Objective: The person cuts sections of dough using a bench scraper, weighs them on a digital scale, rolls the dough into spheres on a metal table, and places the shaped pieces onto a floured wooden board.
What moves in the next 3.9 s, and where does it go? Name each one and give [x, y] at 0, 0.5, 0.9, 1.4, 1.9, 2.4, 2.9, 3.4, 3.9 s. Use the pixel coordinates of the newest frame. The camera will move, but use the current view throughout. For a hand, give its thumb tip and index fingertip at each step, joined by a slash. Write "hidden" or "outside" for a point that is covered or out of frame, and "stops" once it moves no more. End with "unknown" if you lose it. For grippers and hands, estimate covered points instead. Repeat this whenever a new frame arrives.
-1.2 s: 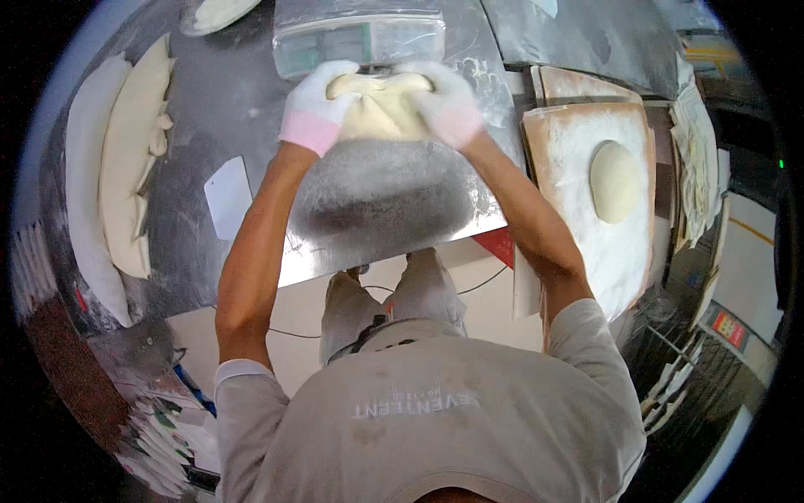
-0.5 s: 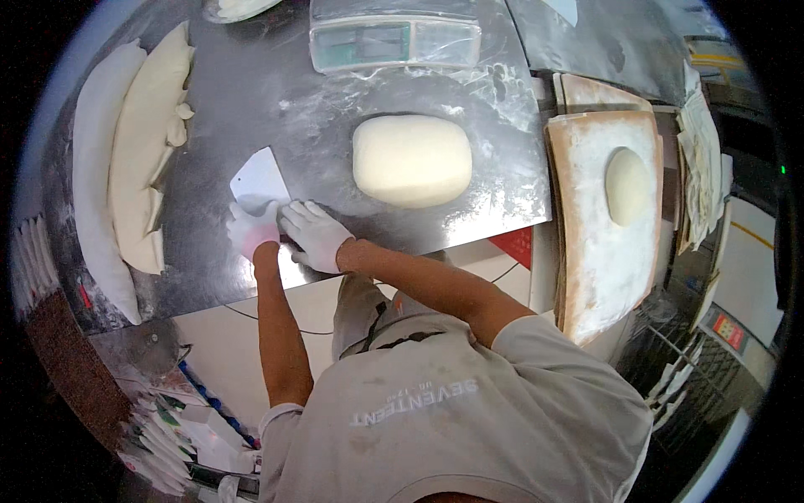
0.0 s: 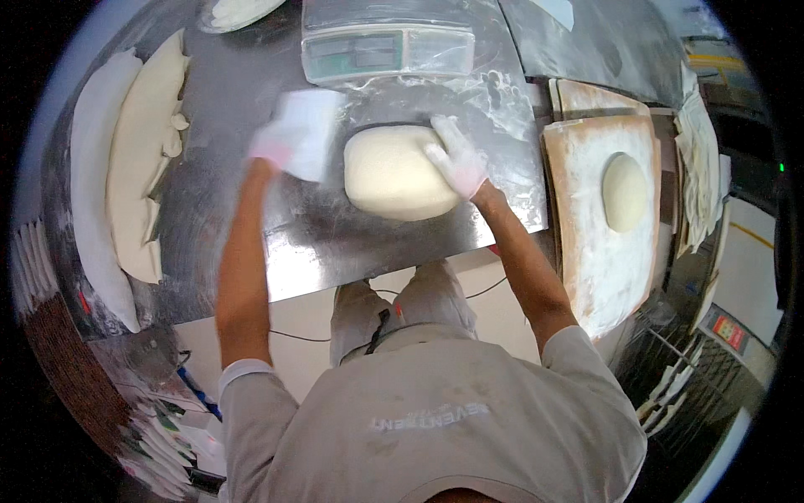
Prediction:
large pale dough ball: [400, 172] [415, 208] [430, 185] [424, 229] [461, 226] [590, 292] [602, 299] stops
white plastic bench scraper: [309, 133] [318, 238] [383, 126] [357, 132] [465, 203] [633, 282] [614, 263] [523, 221] [560, 239]
left hand: [272, 134]/[273, 132] [304, 236]/[302, 226] [345, 125]/[344, 118] [334, 144]/[335, 138] [443, 204]/[447, 196] [603, 268]/[603, 261] [594, 230]/[587, 219] [495, 179]/[474, 161] [623, 201]/[604, 197]
right hand: [408, 155]/[416, 124] [457, 204]/[466, 175] [471, 184]/[481, 157] [461, 235]/[480, 208] [531, 230]/[520, 198] [625, 313]/[619, 294] [632, 299]/[636, 296] [622, 317]/[624, 316] [586, 358]/[584, 351]

